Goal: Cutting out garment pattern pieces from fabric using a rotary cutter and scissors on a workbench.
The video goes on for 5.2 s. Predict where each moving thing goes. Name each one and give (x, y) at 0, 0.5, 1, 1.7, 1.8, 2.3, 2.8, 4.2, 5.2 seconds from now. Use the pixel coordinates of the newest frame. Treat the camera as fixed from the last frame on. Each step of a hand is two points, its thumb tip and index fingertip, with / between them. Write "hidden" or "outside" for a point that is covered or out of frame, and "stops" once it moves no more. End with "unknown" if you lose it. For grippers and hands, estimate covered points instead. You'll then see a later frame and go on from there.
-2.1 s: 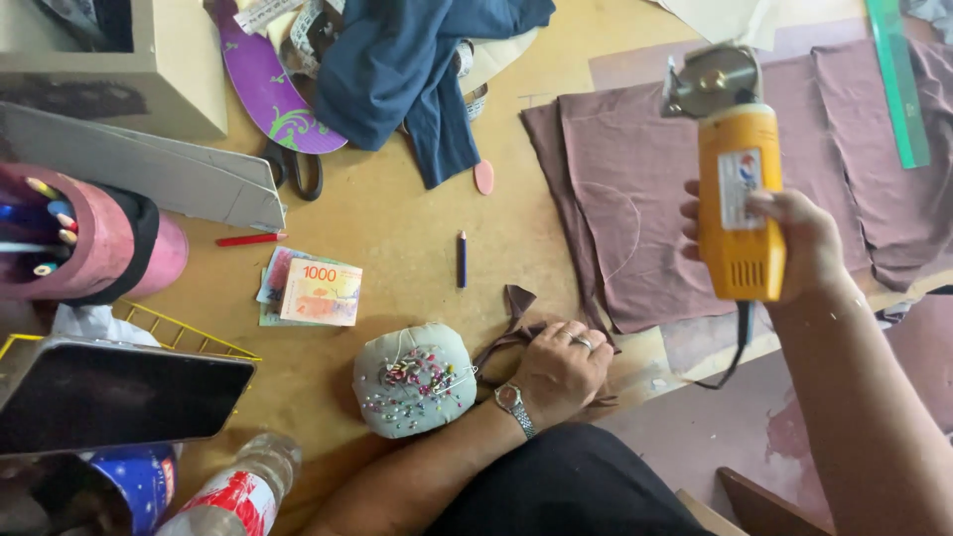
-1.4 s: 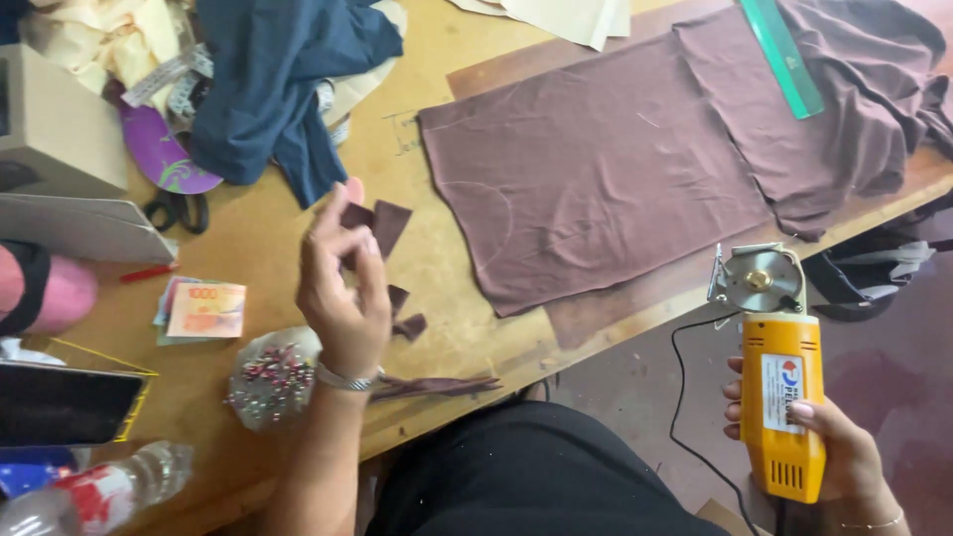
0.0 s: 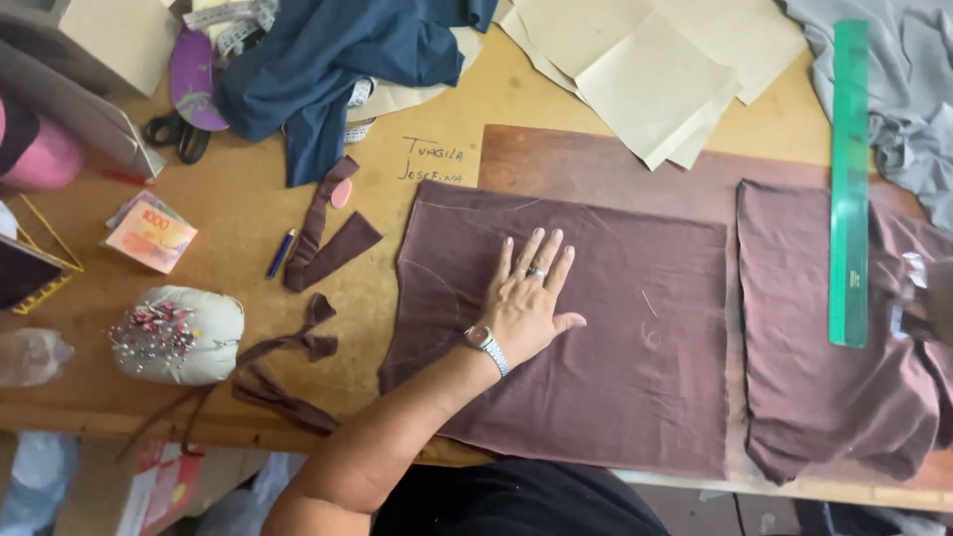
yellow electric rotary cutter: hidden (659, 157) (649, 148) (621, 140) (617, 139) (612, 139) (607, 140) (583, 146) (542, 151)
left hand: (585, 319)/(570, 247) (599, 280)/(566, 212) (589, 283)/(568, 225) (588, 282)/(565, 225) (588, 283)/(565, 226) (588, 282)/(566, 224) (571, 263)/(545, 224) (488, 257)/(444, 186) (460, 270)/(388, 212)

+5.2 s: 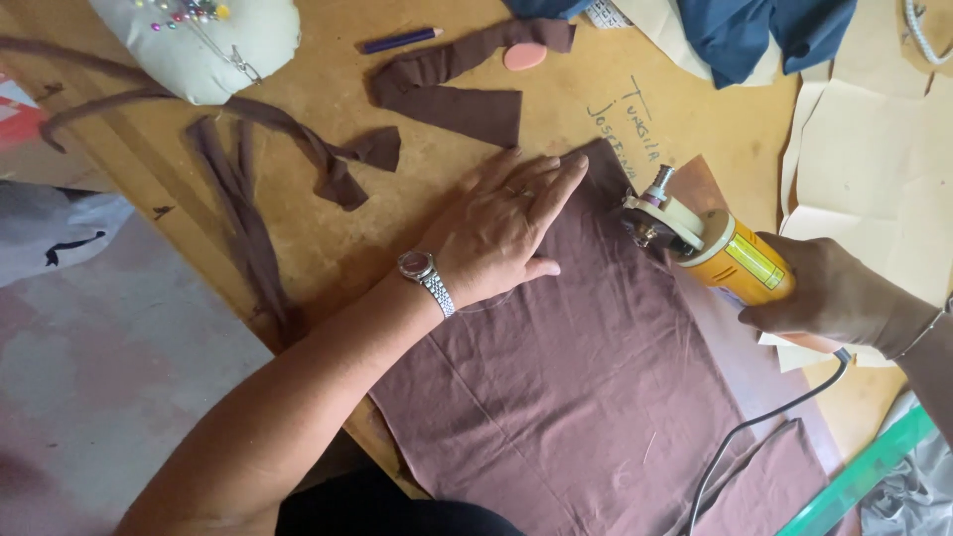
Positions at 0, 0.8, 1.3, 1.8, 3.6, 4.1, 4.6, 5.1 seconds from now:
yellow electric rotary cutter: (730, 256) (704, 223) (817, 287) outside hidden hidden hidden outside
left hand: (549, 275)/(584, 163) (554, 274)/(565, 143) (561, 266)/(585, 152) (651, 346)/(698, 295) outside outside outside outside
right hand: (749, 322)/(737, 279) (703, 279)/(704, 242) (818, 350)/(776, 290) outside unknown

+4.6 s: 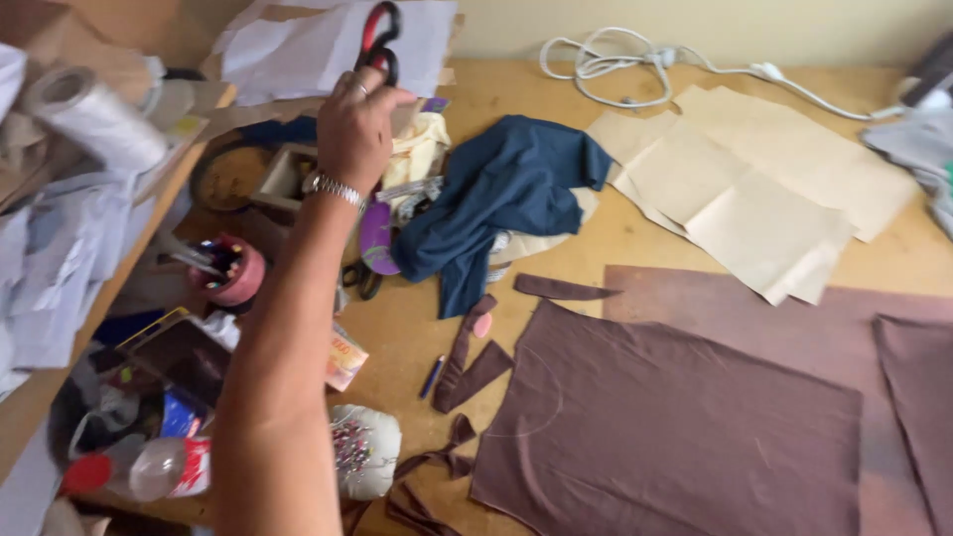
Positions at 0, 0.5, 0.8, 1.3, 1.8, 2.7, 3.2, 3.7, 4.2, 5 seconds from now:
black and red scissors: (377, 67) outside outside outside outside outside outside outside outside outside
brown fabric panel with chalk neckline: (677, 439) (677, 439) (677, 439) (646, 458) (657, 457) (661, 447) (664, 450) (669, 444) (668, 442) (678, 443)
left hand: (393, 106)/(411, 106) outside outside (863, 432)/(874, 445) (868, 446)/(880, 456) (868, 442)/(877, 454) (870, 442)/(879, 454) (870, 441)/(882, 453) (865, 438)/(878, 453) (880, 443)/(891, 460)

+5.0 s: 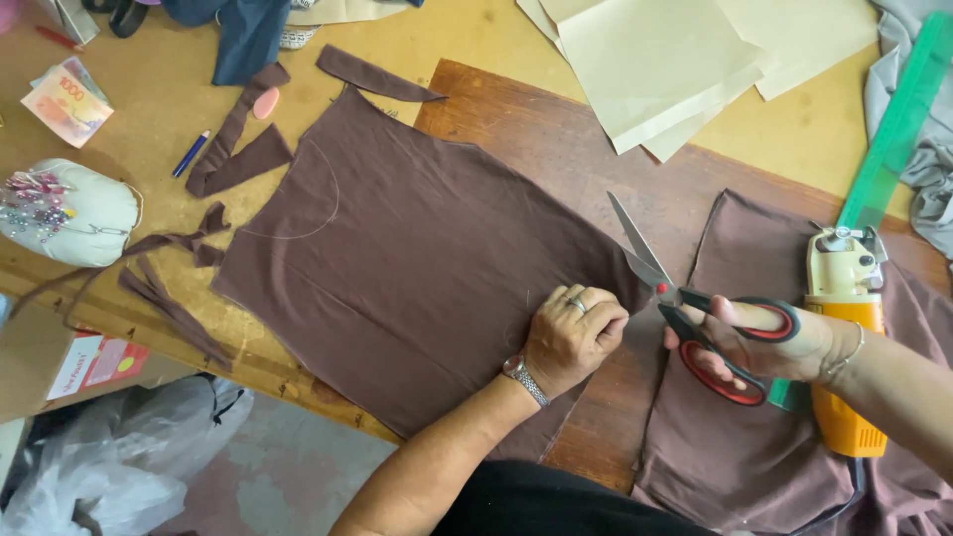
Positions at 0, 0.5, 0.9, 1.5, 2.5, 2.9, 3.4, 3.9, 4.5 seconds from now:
black and red scissors: (667, 293) (631, 260) (605, 235) (560, 204) (682, 257) (584, 225) (542, 224) (555, 404) outside
brown fabric panel with chalk neckline: (429, 271) (420, 273) (412, 273) (403, 276) (430, 288) (432, 295) (507, 275) (504, 286) (476, 312)
left hand: (615, 304)/(617, 323) (614, 310)/(612, 323) (611, 309)/(608, 324) (612, 312)/(601, 327) (557, 363)/(566, 338) (451, 426)/(498, 371) (530, 300)/(528, 271) (441, 308)/(448, 266) (446, 432)/(433, 446)
right hand: (717, 303)/(673, 349) (672, 267)/(637, 311) (643, 240)/(616, 286) (589, 203)/(580, 247) (662, 316)/(676, 260) (612, 257)/(619, 221) (518, 262)/(568, 208) (526, 435)/(561, 413) outside

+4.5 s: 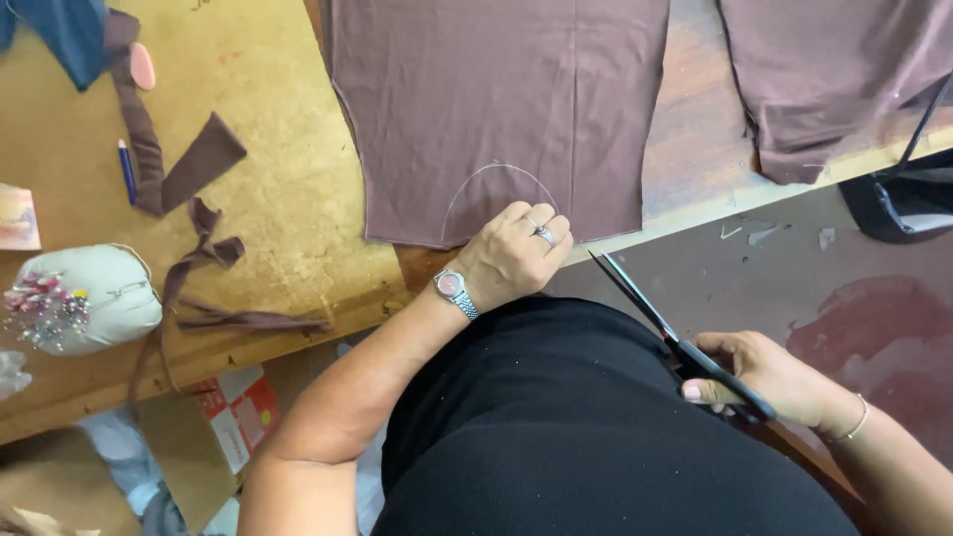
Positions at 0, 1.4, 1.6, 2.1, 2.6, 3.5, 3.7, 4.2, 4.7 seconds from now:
black and red scissors: (673, 341) (622, 346) (623, 346) (619, 338) (608, 332) (600, 333) (601, 330) (585, 313) (580, 304)
brown fabric panel with chalk neckline: (499, 82) (494, 68) (490, 67) (485, 70) (474, 73) stops
left hand: (554, 219)/(551, 244) (567, 220)/(558, 232) (565, 217)/(556, 230) (542, 220)/(544, 220) (511, 216)/(520, 225) (538, 215)/(548, 215) (538, 216)/(545, 219) (540, 214)/(540, 227) (541, 215)/(543, 228)
right hand: (680, 393)/(675, 382) (613, 395)/(607, 381) (616, 396)/(606, 381) (612, 386)/(606, 379) (600, 378)/(596, 370) (588, 379)/(586, 370) (589, 375)/(586, 363) (570, 361)/(568, 346) (562, 350)/(565, 338)

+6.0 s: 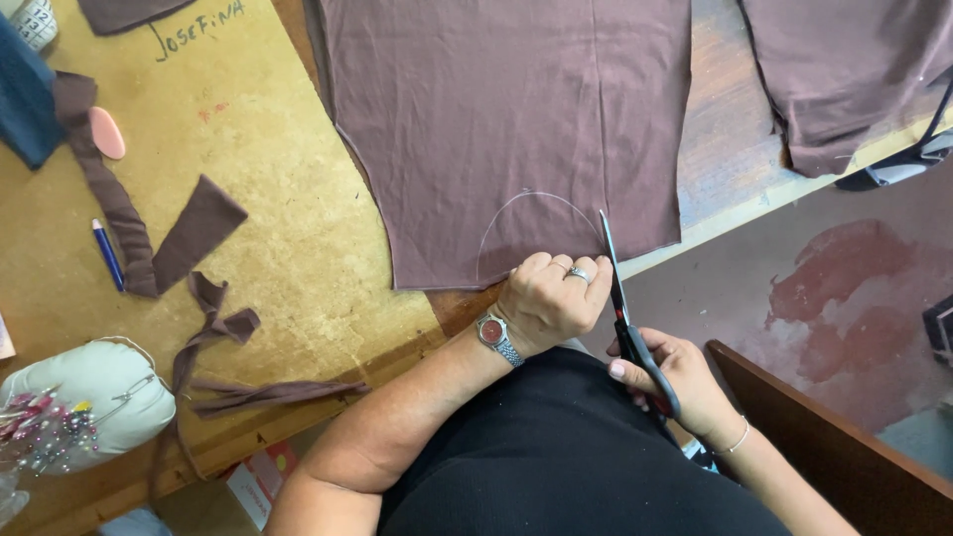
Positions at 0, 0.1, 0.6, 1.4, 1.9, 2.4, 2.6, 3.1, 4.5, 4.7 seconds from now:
black and red scissors: (622, 319) (622, 318) (625, 322) (629, 289) (636, 285) (638, 269) (632, 259) (640, 255) (632, 208) (634, 207)
brown fabric panel with chalk neckline: (509, 107) (508, 107) (507, 107) (504, 100) (501, 95) (500, 86) (498, 82) (492, 86) (488, 72) (474, 110)
left hand: (595, 257)/(599, 265) (594, 257)/(598, 265) (590, 256)/(597, 261) (586, 258)/(589, 269) (581, 260)/(580, 277) (588, 267)/(588, 266) (589, 269)/(588, 270) (579, 271)/(581, 280) (573, 281)/(582, 281) (574, 284)/(584, 287)
right hand: (606, 370)/(612, 362) (607, 371)/(613, 362) (612, 370)/(617, 362) (621, 348)/(631, 341) (634, 346)/(640, 336) (647, 330)/(657, 320) (639, 320)/(652, 310) (647, 310)/(656, 293) (660, 256)/(677, 238) (664, 252)/(703, 225)

